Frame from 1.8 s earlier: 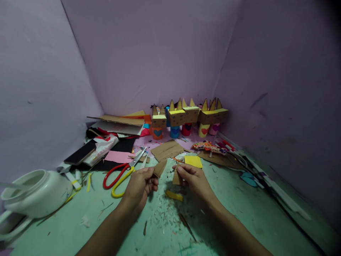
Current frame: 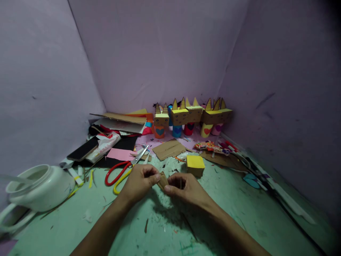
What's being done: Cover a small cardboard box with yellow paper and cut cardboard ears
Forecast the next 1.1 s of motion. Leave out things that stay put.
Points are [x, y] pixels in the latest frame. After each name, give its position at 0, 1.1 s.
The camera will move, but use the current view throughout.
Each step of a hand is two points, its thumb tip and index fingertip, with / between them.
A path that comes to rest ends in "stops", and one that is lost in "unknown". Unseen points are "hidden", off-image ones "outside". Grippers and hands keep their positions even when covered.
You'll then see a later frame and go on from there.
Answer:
small cardboard triangle: [163, 182] [158, 173]
left hand: [162, 176]/[159, 181] [156, 169]/[155, 171]
right hand: [163, 187]/[165, 188] [248, 150]/[245, 148]

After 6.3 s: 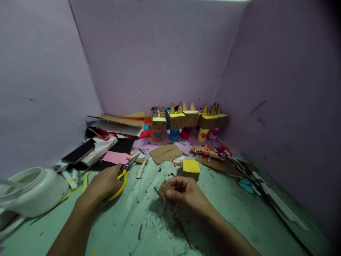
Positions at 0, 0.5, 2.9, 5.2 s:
left hand: [120, 181]/[123, 172] [165, 187]/[164, 196] [142, 170]/[146, 169] [115, 176]/[122, 168]
right hand: [164, 194]/[165, 190] [159, 203]/[165, 199] unknown

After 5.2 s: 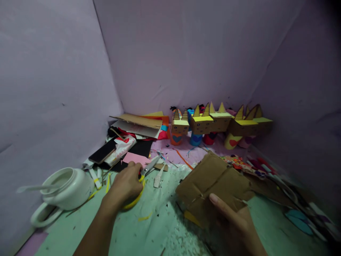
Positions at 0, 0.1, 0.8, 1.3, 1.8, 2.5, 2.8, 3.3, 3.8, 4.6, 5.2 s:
red and yellow handled scissors: [140, 178] [133, 171] [124, 177] stops
small cardboard triangle: hidden hidden hidden hidden hidden hidden [186, 185] [188, 186] [187, 188] [191, 182] [195, 183]
large brown cardboard piece: hidden [211, 189] [188, 205] [173, 156] [169, 159] [180, 167] stops
small cardboard rectangle: [160, 166] [160, 166] [160, 166] [160, 166] [146, 148] [174, 176] [173, 176] [174, 184] [172, 178] [171, 182] [169, 164]
left hand: [135, 182]/[141, 172] [131, 175]/[136, 166] [144, 171]/[147, 168] [155, 164]/[158, 155] [144, 143]/[147, 139] [176, 178]/[173, 164] [176, 180]/[171, 166] [175, 177]/[171, 165] [179, 185]/[175, 165] [174, 177]/[177, 166] [169, 170]/[167, 180]

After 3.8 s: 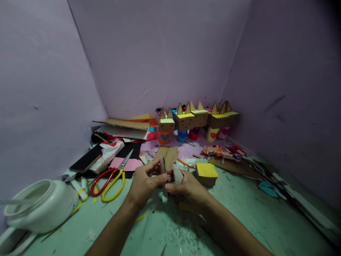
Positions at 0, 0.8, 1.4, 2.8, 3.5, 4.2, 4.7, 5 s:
small cardboard triangle: [178, 176] [181, 171] [185, 170] hidden [172, 172] [169, 177] [166, 181] [167, 180]
small cardboard rectangle: [163, 169] [162, 173] [159, 157] [161, 177] [170, 162] [160, 184] [164, 170] [166, 170]
left hand: [170, 175]/[165, 160] [165, 168]/[167, 159] [160, 164]/[159, 174] [158, 165]/[157, 167] [167, 174]/[161, 173] [154, 176]/[158, 176] [165, 173]/[163, 180] [165, 174]/[161, 181]
right hand: [165, 188]/[165, 175] [167, 179]/[171, 171] [184, 164]/[175, 163] [172, 184]/[176, 185] [173, 169]/[176, 170] [170, 190]/[175, 188] [169, 176]/[171, 178] [168, 176]/[173, 180]

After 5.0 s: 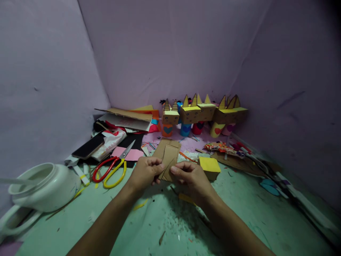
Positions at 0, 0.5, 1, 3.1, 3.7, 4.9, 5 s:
left hand: [167, 165]/[163, 172] [178, 169]/[173, 167] [177, 169]/[171, 163] [175, 165]/[169, 167] [171, 164]/[164, 167] [175, 172]/[171, 172] [175, 174]/[171, 171]
right hand: [170, 167]/[175, 172] [172, 163]/[179, 169] [177, 159]/[175, 164] unknown

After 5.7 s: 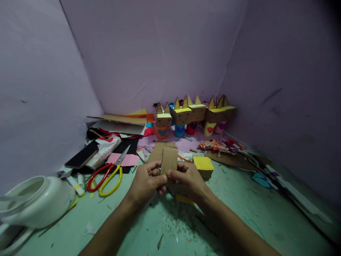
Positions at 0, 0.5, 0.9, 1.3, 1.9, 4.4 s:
red and yellow handled scissors: [110, 172] [110, 172] [110, 172] [110, 170] [127, 167] [152, 184]
small cardboard triangle: [167, 170] [167, 169] [177, 160] [178, 161] [190, 153] [181, 162]
small cardboard rectangle: [169, 161] [169, 160] [179, 154] [180, 155] [192, 148] [185, 155]
left hand: [169, 178]/[170, 167] [168, 178]/[171, 168] [131, 163]/[133, 153] [98, 190]/[106, 176] [146, 158]/[146, 152] [148, 182]/[158, 179]
right hand: [167, 174]/[167, 174] [168, 173]/[167, 173] [176, 163]/[173, 161] [179, 160]/[183, 166] [189, 155]/[186, 152] [180, 165]/[181, 166]

